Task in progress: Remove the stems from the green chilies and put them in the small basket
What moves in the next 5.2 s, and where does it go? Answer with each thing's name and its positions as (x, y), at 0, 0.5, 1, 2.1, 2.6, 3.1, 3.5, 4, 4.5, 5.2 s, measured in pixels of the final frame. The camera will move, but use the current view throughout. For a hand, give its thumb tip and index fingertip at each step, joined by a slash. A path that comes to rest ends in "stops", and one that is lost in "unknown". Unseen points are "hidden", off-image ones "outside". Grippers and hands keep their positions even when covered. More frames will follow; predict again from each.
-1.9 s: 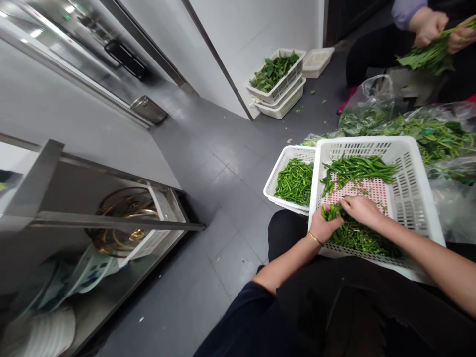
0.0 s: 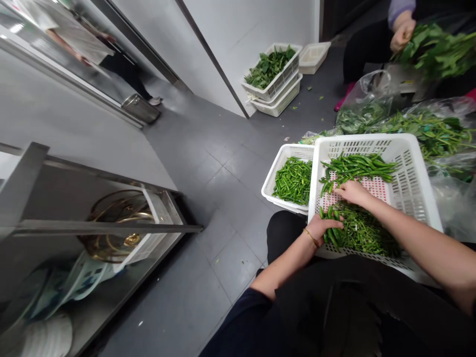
handful of green chilies: (331, 224) (334, 220) (332, 224) (334, 217) (297, 206) (279, 181) hidden hidden hidden hidden
handful of green chilies: hidden hidden hidden hidden hidden hidden hidden (326, 184) (345, 197) (334, 191)
left hand: (346, 226)/(342, 219) (345, 216)/(340, 210) (339, 219)/(339, 215) (348, 218)/(344, 214) (302, 196)/(302, 193) (277, 166)/(269, 164) (349, 189)/(349, 194) (335, 180)/(333, 188) (357, 207)/(354, 207) (347, 191)/(342, 186)
right hand: (333, 196)/(341, 200) (348, 217)/(350, 217) (347, 231)/(355, 239) (344, 203)/(345, 203) (364, 181)/(366, 186) (336, 203)/(338, 204) (344, 206)/(343, 203) (339, 187)/(338, 186) (355, 202)/(360, 203) (345, 192)/(347, 195)

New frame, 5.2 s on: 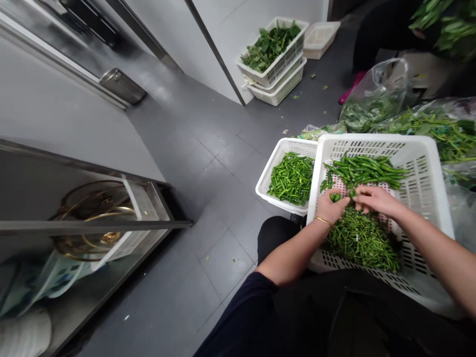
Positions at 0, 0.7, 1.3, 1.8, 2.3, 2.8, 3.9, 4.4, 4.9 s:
handful of green chilies: (336, 198) (344, 210) (339, 209) (327, 198) (333, 201) (342, 213) (342, 204) (347, 212) (350, 216)
left hand: (352, 200)/(345, 193) (352, 205)/(353, 199) (357, 201)/(346, 205) (344, 191)/(338, 194) (346, 191)/(340, 195) (357, 199)/(359, 205) (361, 202)/(351, 199) (359, 202)/(349, 198) (373, 217)/(362, 208)
right hand: (349, 200)/(350, 203) (357, 182)/(354, 176) (363, 225)/(368, 233) (355, 231)/(361, 239) (361, 187)/(362, 187) (374, 212)/(382, 218) (367, 233)/(363, 224) (365, 228)/(359, 205) (379, 209)/(372, 205)

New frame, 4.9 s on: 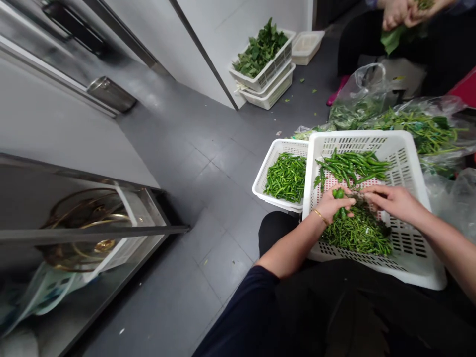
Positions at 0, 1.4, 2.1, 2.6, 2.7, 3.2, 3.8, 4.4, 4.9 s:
handful of green chilies: (340, 203) (331, 194) (327, 193) (335, 199) (341, 206) (313, 189) (308, 183) stops
left hand: (360, 202)/(350, 196) (345, 187)/(337, 194) (336, 184)/(335, 188) (348, 190)/(341, 191) (355, 201)/(348, 197) (313, 178)/(315, 182) (316, 174)/(311, 175) (318, 175)/(313, 174) (320, 176)/(316, 172)
right hand: (365, 196)/(360, 193) (345, 200)/(348, 202) (335, 177)/(338, 176) (359, 205)/(360, 209) (355, 218)/(358, 223) (360, 237)/(371, 238) (326, 191)/(332, 193) (336, 202)/(343, 202) (330, 186)/(332, 186)

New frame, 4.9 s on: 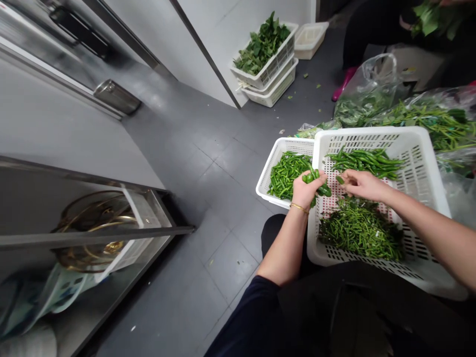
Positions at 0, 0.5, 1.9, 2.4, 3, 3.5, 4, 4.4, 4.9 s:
handful of green chilies: (316, 183) (317, 185) (329, 214) (297, 186) hidden hidden hidden hidden hidden
pile of green chilies with stems: (364, 163) (364, 163) (364, 163) (364, 163) (355, 166) (356, 167) (357, 170) (360, 188) (351, 197)
left hand: (329, 178)/(325, 174) (326, 179)/(323, 177) (343, 208)/(334, 198) (297, 174)/(299, 176) (311, 161)/(307, 158) (346, 178)/(341, 166) (352, 169)/(345, 166) (349, 198)/(344, 185) (350, 230)/(341, 217)
right hand: (339, 188)/(341, 188) (329, 189)/(339, 193) (370, 244)/(364, 224) (376, 238)/(366, 231) (371, 165)/(374, 159) (363, 168)/(367, 163) (350, 178)/(357, 171) (352, 202)/(349, 190) (332, 180)/(332, 174)

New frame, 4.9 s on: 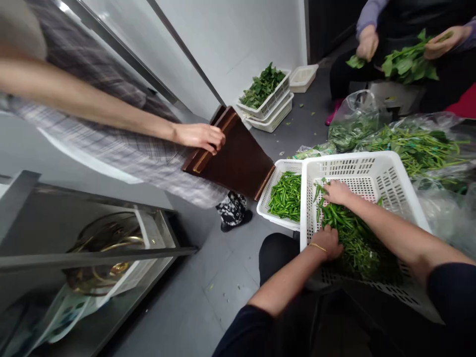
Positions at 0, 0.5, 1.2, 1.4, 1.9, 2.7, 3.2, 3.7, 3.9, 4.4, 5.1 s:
pile of green chilies with stems: (338, 216) (341, 217) (345, 236) (346, 240) stops
handful of green chilies: hidden hidden hidden hidden (343, 257) (323, 254) (328, 251) (327, 252) (330, 256) (352, 265) (315, 236)
left hand: (345, 249)/(336, 236) (345, 250)/(340, 229) (348, 289)/(350, 264) (350, 277)/(351, 259) (352, 244)/(346, 248) (335, 247)/(333, 248) (340, 256)/(341, 248) (337, 250)/(331, 246) (345, 264)/(338, 244) (369, 283)/(357, 275) (332, 246)/(326, 229)
right hand: (326, 199)/(326, 193) (339, 207)/(339, 197) (377, 237)/(365, 222) (384, 240)/(383, 222) (359, 271)/(357, 259) (349, 262)/(346, 260) (348, 260)/(349, 259) (335, 263)/(346, 265) (340, 263)/(348, 265) (368, 270)/(364, 276) (329, 262)/(323, 257)

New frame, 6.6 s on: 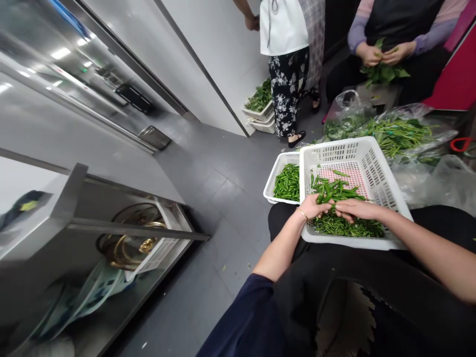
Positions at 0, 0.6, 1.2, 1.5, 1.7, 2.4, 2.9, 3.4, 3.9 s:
handful of green chilies: (324, 200) (316, 197) (325, 198) (331, 211) (327, 213) (326, 207) (331, 209) (314, 195) (321, 204)
left hand: (334, 207)/(332, 203) (330, 203)/(327, 199) (328, 188)/(326, 185) (331, 193)/(347, 205) (330, 195)/(342, 204) (335, 196)/(336, 198) (348, 219)/(344, 216) (324, 189)/(321, 192) (337, 197)/(332, 202)
right hand: (340, 210)/(343, 220) (343, 215)/(343, 214) (336, 202)/(335, 198) (343, 206)/(344, 206) (344, 197)/(351, 200) (339, 210)/(337, 208) (345, 206)/(349, 221) (340, 187)/(339, 188) (339, 190)/(334, 187)

